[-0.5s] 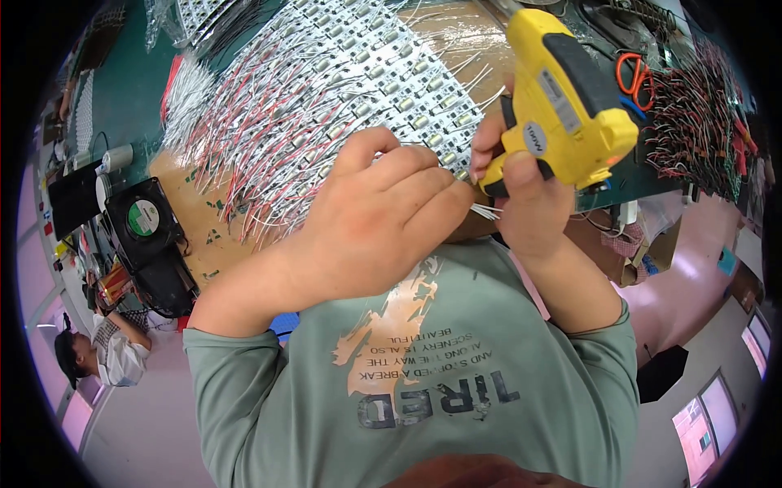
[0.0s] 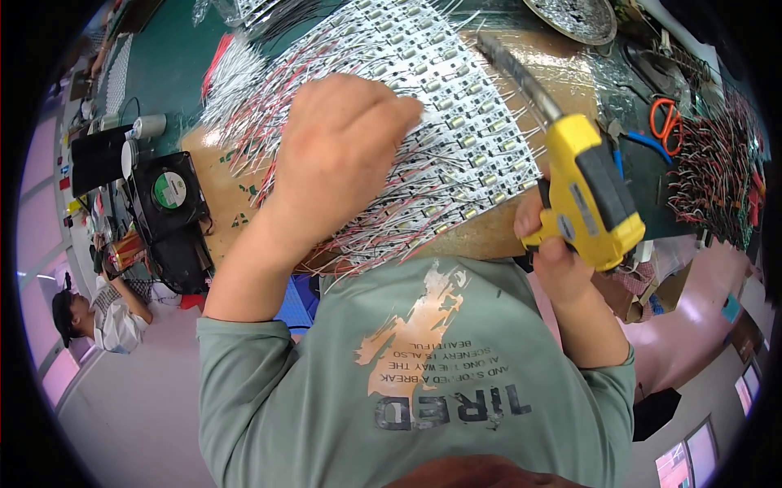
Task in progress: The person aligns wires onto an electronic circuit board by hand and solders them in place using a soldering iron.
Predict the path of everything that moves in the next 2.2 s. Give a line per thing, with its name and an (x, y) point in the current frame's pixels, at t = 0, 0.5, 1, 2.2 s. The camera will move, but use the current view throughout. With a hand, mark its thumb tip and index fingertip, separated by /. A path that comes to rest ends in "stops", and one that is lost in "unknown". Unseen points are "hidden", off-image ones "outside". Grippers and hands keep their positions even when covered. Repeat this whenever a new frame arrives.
yellow soldering gun: (579, 181) (560, 219) (561, 209) (561, 212)
right hand: (534, 241)/(533, 215) (527, 276)/(527, 256) (529, 265)/(528, 214) (526, 260)/(527, 258)

